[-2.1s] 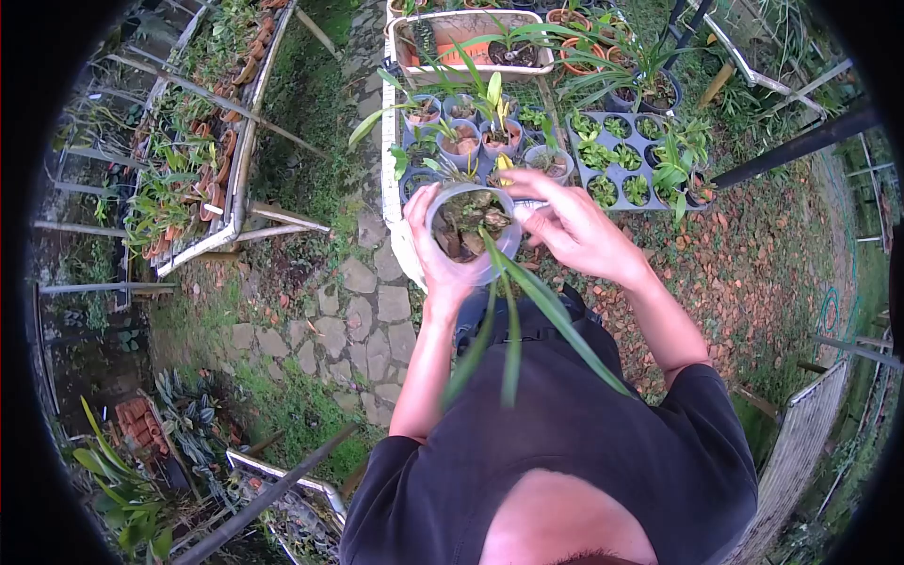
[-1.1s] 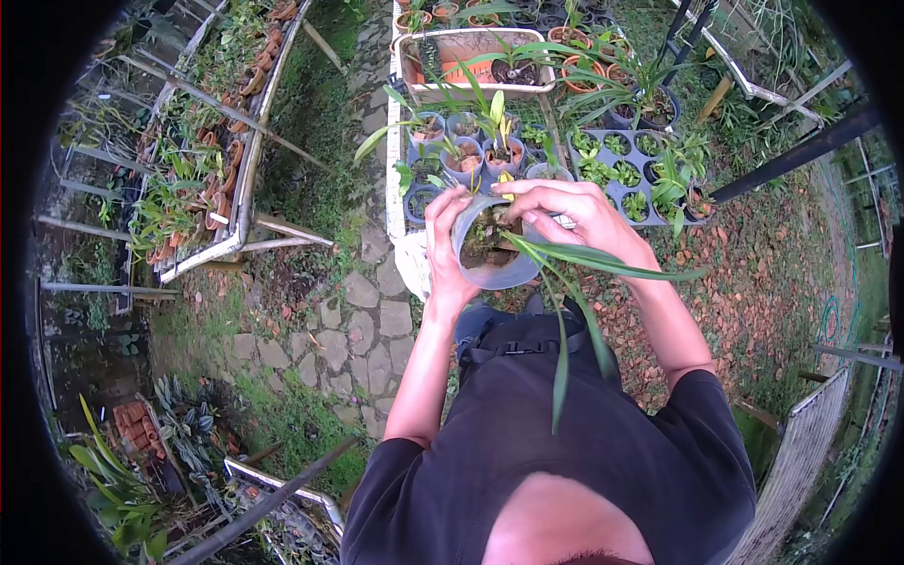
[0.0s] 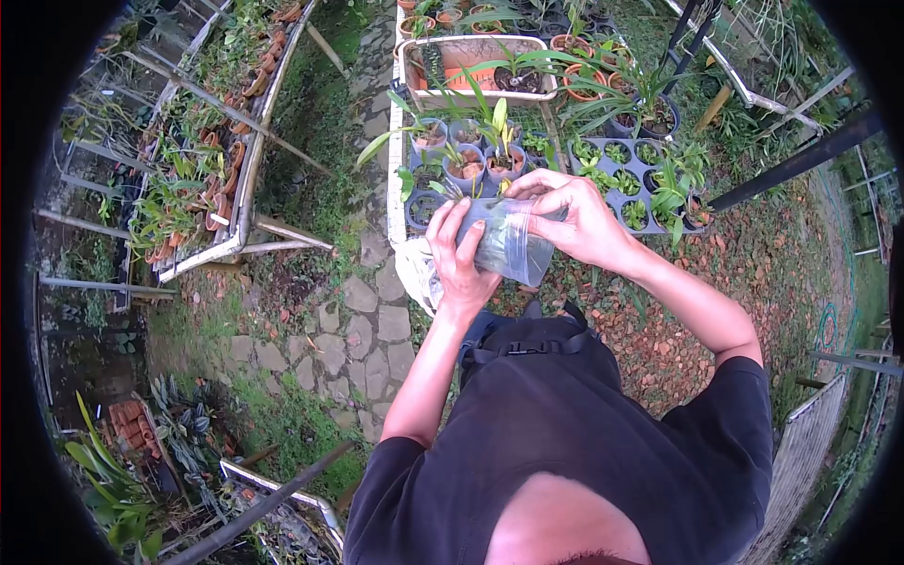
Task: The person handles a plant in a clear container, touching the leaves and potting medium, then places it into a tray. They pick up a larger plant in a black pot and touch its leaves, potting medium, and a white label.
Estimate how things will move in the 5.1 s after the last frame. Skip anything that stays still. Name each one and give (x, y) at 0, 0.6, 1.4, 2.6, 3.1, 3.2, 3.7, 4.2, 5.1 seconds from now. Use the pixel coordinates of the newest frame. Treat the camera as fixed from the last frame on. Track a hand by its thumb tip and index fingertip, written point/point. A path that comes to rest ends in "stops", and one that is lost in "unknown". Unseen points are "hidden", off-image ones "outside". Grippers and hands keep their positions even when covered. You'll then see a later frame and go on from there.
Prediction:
clear plastic pot with long-leaved orchid and mossy medium: (506, 240) (504, 238) (472, 240) (491, 263) (509, 271) (510, 272) (509, 257) (476, 242) (414, 229)
left hand: (505, 242)/(481, 221) (516, 244)/(463, 217) (503, 249)/(439, 215) (499, 253)/(463, 227) (521, 264)/(480, 227) (522, 266)/(480, 226) (517, 253)/(476, 212) (499, 251)/(447, 210) (435, 231)/(404, 216)
right hand: (524, 223)/(521, 221) (519, 208)/(518, 202) (607, 267)/(604, 236) (507, 279)/(500, 263) (517, 281)/(502, 262) (515, 277)/(505, 260) (514, 238)/(504, 231) (586, 193)/(591, 199) (434, 207)/(430, 209)

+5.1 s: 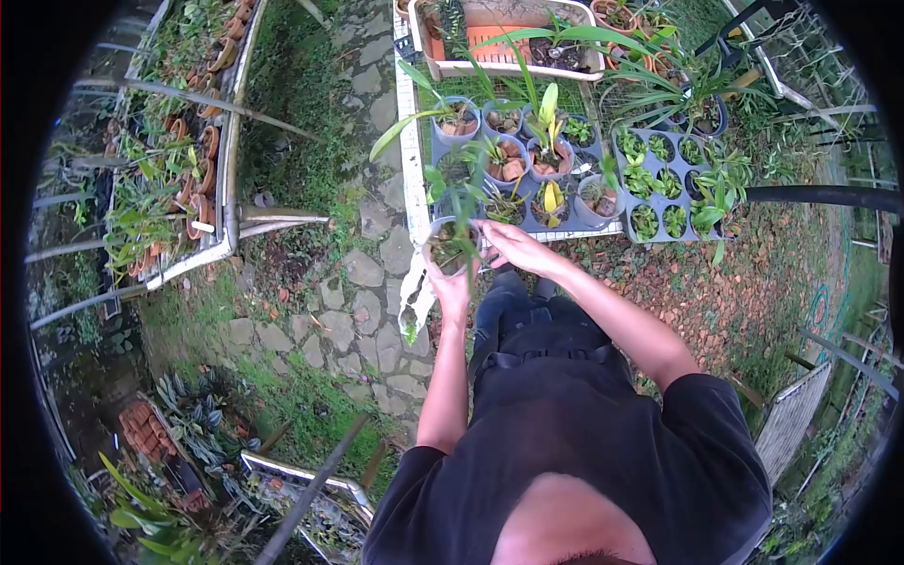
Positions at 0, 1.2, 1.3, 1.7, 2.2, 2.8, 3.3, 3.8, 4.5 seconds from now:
clear plastic pot with long-leaved orchid and mossy medium: (453, 247) (459, 211) stops
clear plastic pot with small orchid and brick chunks: (504, 162) (504, 162) (504, 162) (505, 161) (505, 157) (496, 114) (492, 120) (495, 154) (501, 163)
left hand: (482, 255)/(441, 234) (431, 229)/(428, 225) (434, 228)/(432, 225) (436, 229)/(431, 226) (435, 223)/(429, 217) (473, 163)/(438, 118) (509, 167)/(465, 100) (500, 194)/(476, 113) (505, 209)/(484, 115)
right hand: (482, 230)/(471, 222) (534, 172)/(538, 176) (531, 174)/(538, 179) (529, 170)/(531, 165) (530, 166)/(533, 162) (540, 123)/(532, 116) (538, 132)/(542, 106) (517, 167)/(501, 150) (523, 173)/(520, 154)

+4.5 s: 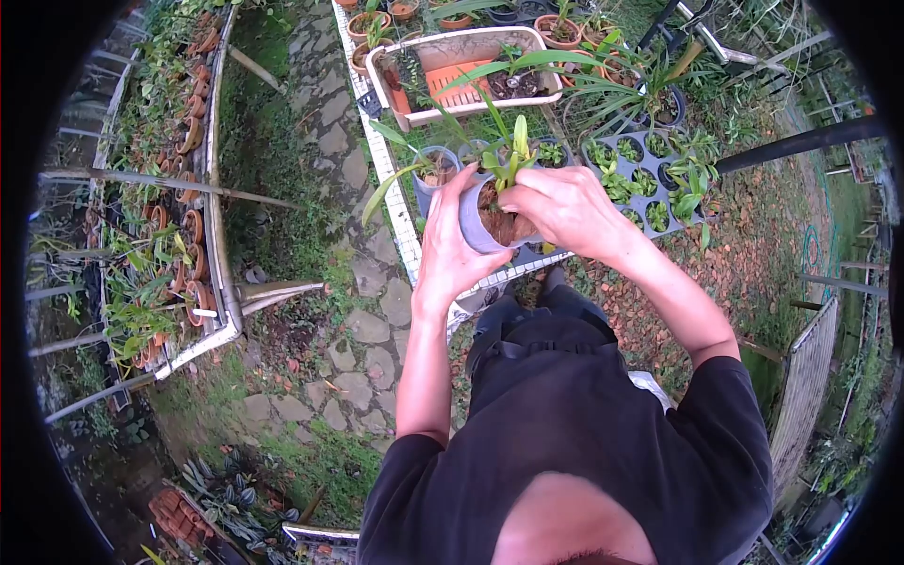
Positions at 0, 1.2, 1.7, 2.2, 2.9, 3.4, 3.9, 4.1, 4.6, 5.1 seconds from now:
clear plastic pot with small orchid and brick chunks: (499, 212) (491, 205) (484, 168) (474, 188) (486, 199) stops
clear plastic pot with long-leaved orchid and round bulbs: (475, 154) (475, 154) (475, 154) (475, 154) (475, 154) (475, 154) (475, 154) (479, 157) (480, 142) (466, 78)
left hand: (507, 250)/(471, 167) (501, 235)/(472, 179) (451, 187)/(457, 171) (451, 192)/(458, 185) (466, 203)/(465, 187) (459, 178)/(457, 168) (474, 174)/(471, 179) (475, 177)/(469, 182) (476, 170)/(475, 162) (455, 121)/(458, 110)
right hand: (520, 216)/(514, 200) (517, 190)/(503, 196) (515, 163)/(508, 171) (499, 191)/(499, 189) (501, 209)/(505, 210) (530, 130)/(531, 133) (489, 139)/(492, 135) (485, 148)/(489, 144) (489, 134)/(493, 134) (476, 63)/(476, 62)

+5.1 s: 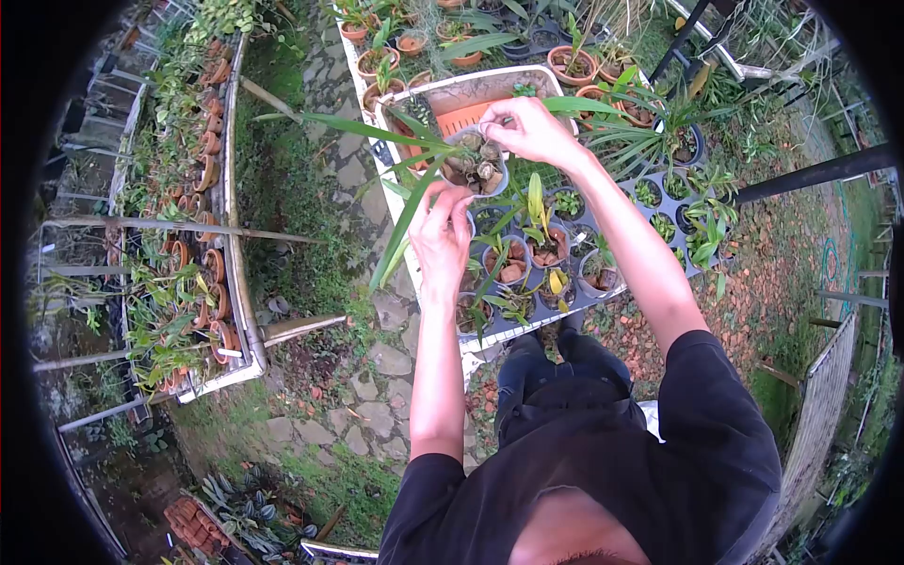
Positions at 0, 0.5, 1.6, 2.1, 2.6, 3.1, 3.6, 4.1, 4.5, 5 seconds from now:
clear plastic pot with long-leaved orchid and round bulbs: (473, 162) (515, 301) (639, 457) (559, 459) (530, 475) (512, 479) (496, 461) (535, 463) (529, 445) (520, 464)
left hand: (465, 204)/(467, 194) (542, 307)/(472, 256) (642, 454)/(608, 422) (575, 446)/(517, 451) (532, 438)/(483, 456) (508, 443)/(471, 472) (522, 440)/(444, 452) (549, 466)/(486, 421) (470, 430)/(508, 408) (463, 432)/(479, 404)
right hand: (485, 132)/(485, 129) (547, 258)/(544, 254) (653, 430)/(649, 432) (650, 433)/(651, 422) (550, 462)/(542, 453) (527, 458)/(518, 450) (524, 479)/(527, 426) (533, 480)/(526, 426) (535, 474)/(518, 420) (539, 478)/(535, 473)

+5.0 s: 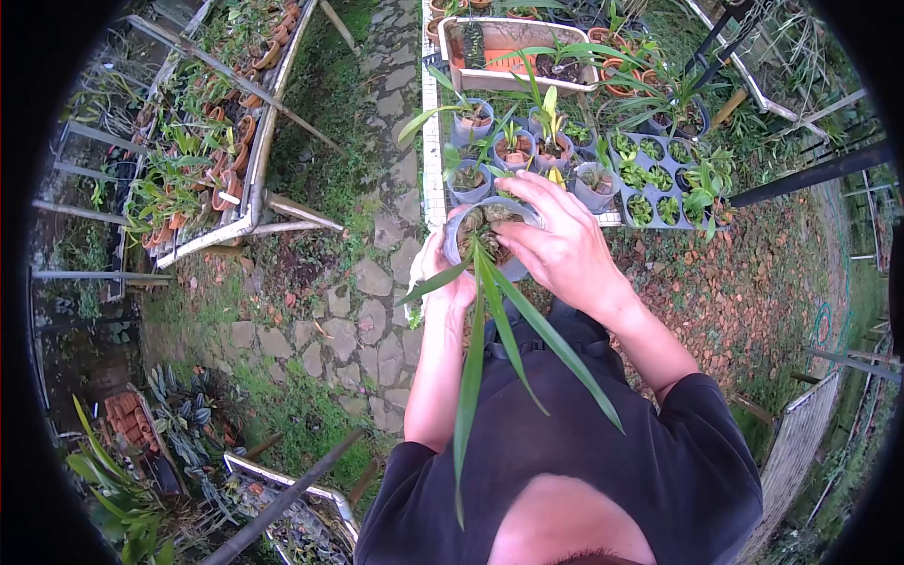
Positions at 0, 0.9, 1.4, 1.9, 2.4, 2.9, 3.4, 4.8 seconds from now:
clear plastic pot with long-leaved orchid and round bulbs: (490, 239) (463, 235) (458, 236) (458, 237) (451, 234) (449, 231) (462, 223) (457, 243)
left hand: (437, 225)/(461, 207) (425, 248)/(426, 201) (405, 242)/(422, 204) (411, 249)/(420, 206) (414, 246)/(412, 200) (386, 239)/(414, 201) (400, 229)/(431, 198) (402, 232)/(431, 205)
right hand: (511, 241)/(508, 227) (491, 242)/(490, 221) (484, 249)/(482, 237) (484, 242)/(481, 223) (479, 232)/(476, 217) (509, 240)/(507, 237) (515, 238)/(511, 220) (471, 250)/(473, 240)

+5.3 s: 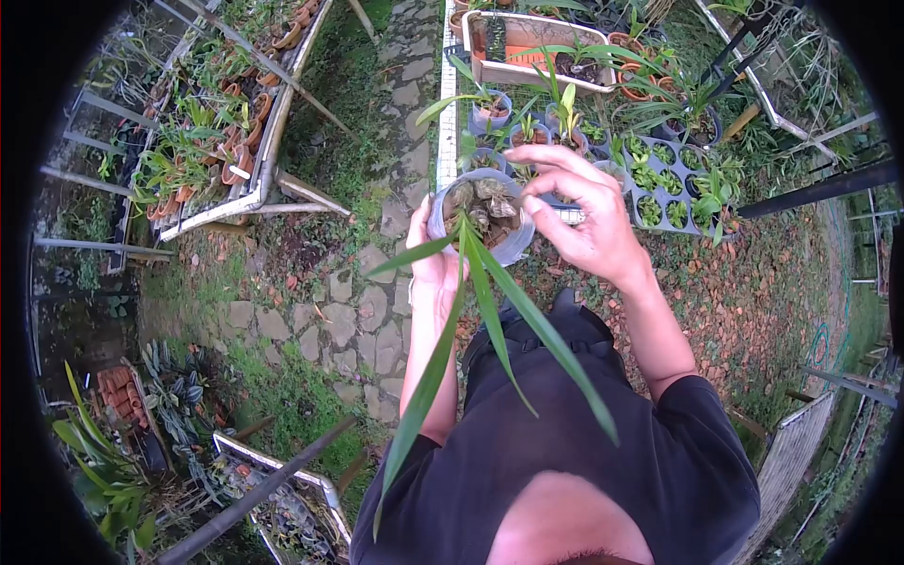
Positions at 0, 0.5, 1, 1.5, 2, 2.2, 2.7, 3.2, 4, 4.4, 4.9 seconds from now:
clear plastic pot with long-leaved orchid and round bulbs: (482, 218) (485, 200) (480, 209) (487, 213) (485, 210) (482, 210) (472, 229) (500, 243) (500, 232) (502, 240) (530, 254)
left hand: (416, 201)/(454, 185) (421, 200)/(454, 189) (415, 213)/(448, 189) (427, 206)/(456, 190) (425, 204)/(460, 182) (425, 204)/(450, 191) (415, 210)/(449, 194) (442, 212)/(480, 210) (443, 207)/(485, 212) (461, 212)/(499, 216) (484, 219)/(521, 230)
right hand: (530, 207)/(530, 198) (516, 242)/(504, 222) (505, 247)/(498, 237) (501, 239)/(507, 238) (505, 232)/(510, 220) (520, 217)/(523, 211) (534, 238)/(539, 219) (500, 223)/(489, 205) (516, 215)/(509, 204) (520, 215)/(521, 207) (552, 223)/(541, 205)

